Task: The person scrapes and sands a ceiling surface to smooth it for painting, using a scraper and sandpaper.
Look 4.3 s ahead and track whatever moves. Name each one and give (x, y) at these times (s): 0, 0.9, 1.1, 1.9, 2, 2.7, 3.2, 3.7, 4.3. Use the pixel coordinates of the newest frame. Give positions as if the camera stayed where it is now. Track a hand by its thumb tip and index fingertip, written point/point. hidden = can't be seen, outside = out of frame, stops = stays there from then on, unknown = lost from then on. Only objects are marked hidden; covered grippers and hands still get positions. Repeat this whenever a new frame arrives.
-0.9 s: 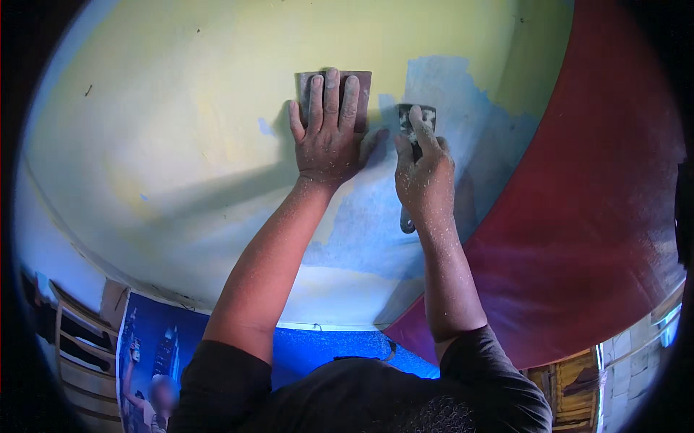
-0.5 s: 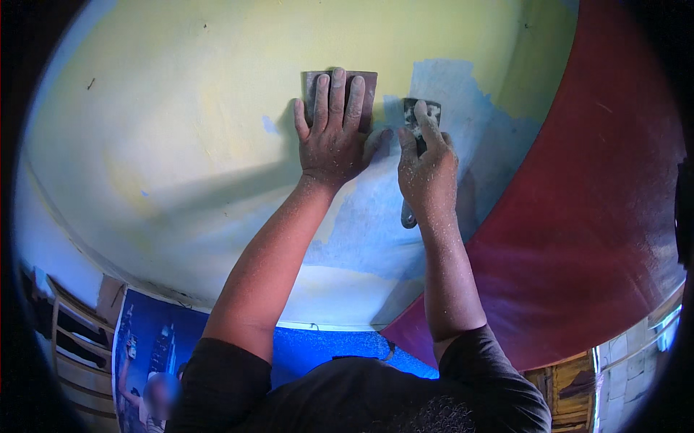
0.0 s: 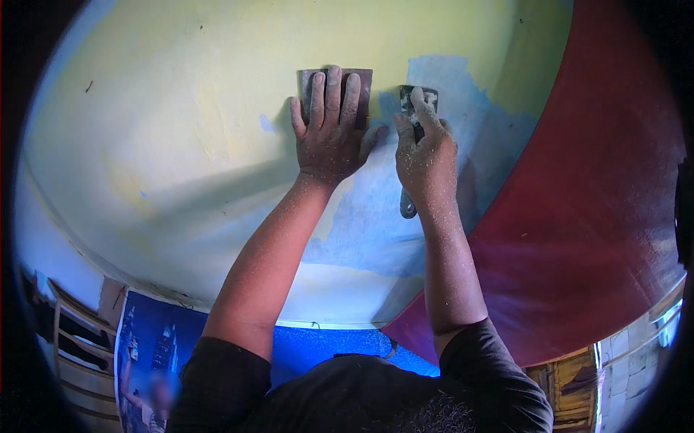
brown sandpaper sheet: (334, 97) (336, 99) (335, 96) (335, 97) (335, 98) (328, 144) (326, 183) (323, 185) (323, 190)
metal paint scraper: (416, 132) (420, 135) (422, 116) (422, 108) (420, 127) (393, 224) (382, 232) (383, 237) (390, 216)
left hand: (383, 126)/(354, 79) (385, 127)/(354, 79) (386, 125)/(354, 78) (383, 125)/(353, 78) (384, 127)/(353, 79) (364, 171)/(343, 126) (353, 221)/(335, 170) (359, 223)/(332, 172) (331, 208)/(330, 178)
right hand: (404, 121)/(417, 96) (409, 120)/(422, 95) (410, 103)/(422, 76) (411, 98)/(424, 69) (409, 115)/(423, 87) (380, 219)/(413, 196) (369, 236)/(397, 209) (373, 241)/(393, 211) (375, 219)/(398, 189)

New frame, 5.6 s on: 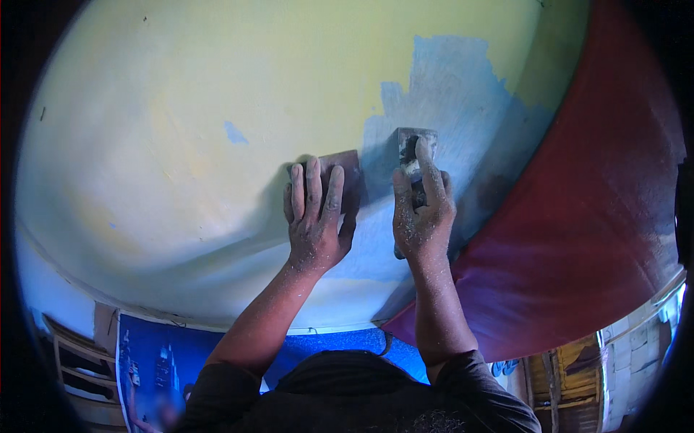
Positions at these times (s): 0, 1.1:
metal paint scraper: (414, 178) (417, 149)
left hand: (349, 210)/(337, 168) (358, 197)/(338, 161)
right hand: (400, 176)/(423, 142) (404, 152)/(419, 121)

